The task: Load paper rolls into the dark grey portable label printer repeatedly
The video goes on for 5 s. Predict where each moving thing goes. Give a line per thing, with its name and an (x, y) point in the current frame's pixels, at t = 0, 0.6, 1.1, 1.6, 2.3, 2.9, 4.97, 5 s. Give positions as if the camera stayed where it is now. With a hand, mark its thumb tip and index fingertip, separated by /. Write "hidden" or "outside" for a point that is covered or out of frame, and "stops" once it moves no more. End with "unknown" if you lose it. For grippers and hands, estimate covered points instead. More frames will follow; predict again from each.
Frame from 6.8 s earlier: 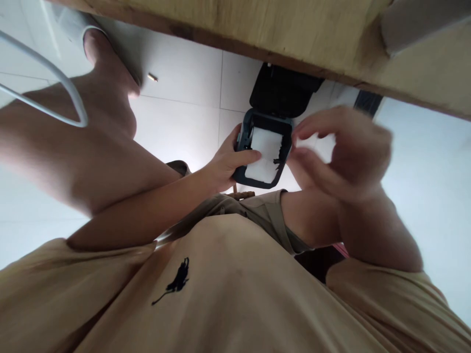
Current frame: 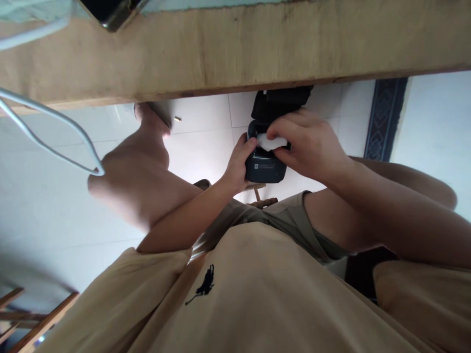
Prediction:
dark grey portable label printer: (266, 157) (262, 158) (262, 152) (261, 151) (256, 144) (268, 149) (263, 146) (262, 146)
white paper roll with narrow core: (271, 142) (268, 147) (275, 135) (268, 137) (258, 143) (270, 153) (260, 167) (259, 167)
left hand: (255, 136)/(257, 139) (252, 134)/(256, 139) (244, 133)/(256, 138) (246, 130)/(252, 136) (259, 145)/(250, 138) (268, 159)/(256, 132) (241, 137)/(251, 136) (241, 136)/(252, 137)
right hand: (278, 146)/(268, 139) (272, 149)/(259, 145) (280, 143)/(276, 135) (272, 143)/(272, 138) (261, 169)/(264, 162) (281, 130)/(276, 101) unknown

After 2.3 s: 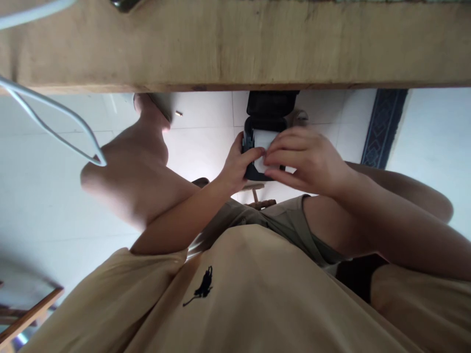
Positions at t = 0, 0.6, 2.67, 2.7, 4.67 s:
dark grey portable label printer: (263, 145) (274, 150) (269, 148) (268, 148) (272, 154)
white paper roll with narrow core: (265, 144) (276, 155) (265, 168) (264, 168) (329, 131)
left hand: (266, 146)/(256, 138) (275, 161)/(263, 132) (248, 136)/(258, 136) (248, 136)/(258, 137) (254, 135)/(272, 141)
right hand: (268, 170)/(270, 164) (291, 133)/(288, 102) unknown

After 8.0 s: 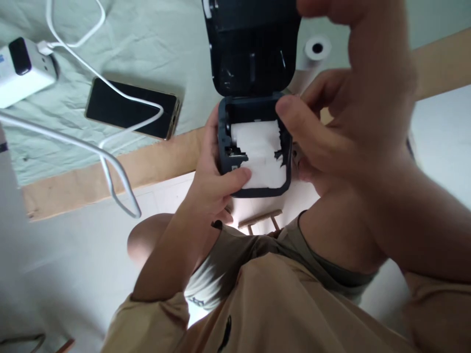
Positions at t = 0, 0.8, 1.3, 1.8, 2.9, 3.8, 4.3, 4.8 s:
dark grey portable label printer: (255, 142) (249, 140) (246, 139) hidden (256, 157) (237, 142) (229, 134) (217, 125)
white paper roll with wide core: (255, 143) (251, 163) (249, 175) hidden (265, 143) (378, 53) (279, 172) (265, 205)

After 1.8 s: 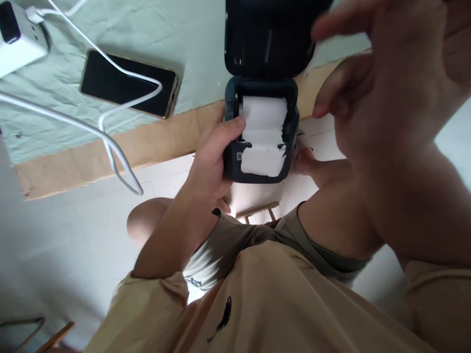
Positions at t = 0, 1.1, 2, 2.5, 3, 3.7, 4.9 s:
dark grey portable label printer: hidden (255, 132) (237, 114) (228, 103) (217, 90) stops
white paper roll with wide core: hidden (265, 123) (384, 22) (277, 151) (262, 184) (244, 197) (244, 183)

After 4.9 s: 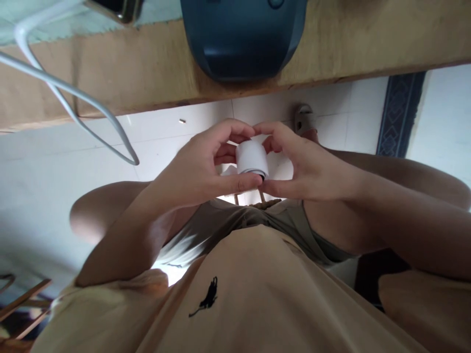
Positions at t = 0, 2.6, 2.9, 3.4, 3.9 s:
white paper roll with wide core: (252, 160) (269, 142) (268, 138) (269, 140) (264, 159)
left hand: (260, 182)/(258, 139) (268, 150)/(263, 131) (268, 141)/(260, 140) (265, 153)/(263, 134) (260, 194)/(270, 142)
right hand: (256, 188)/(248, 134) (270, 159)/(272, 137) (272, 155)/(266, 131) (265, 154)/(268, 126) (262, 164)/(265, 129)

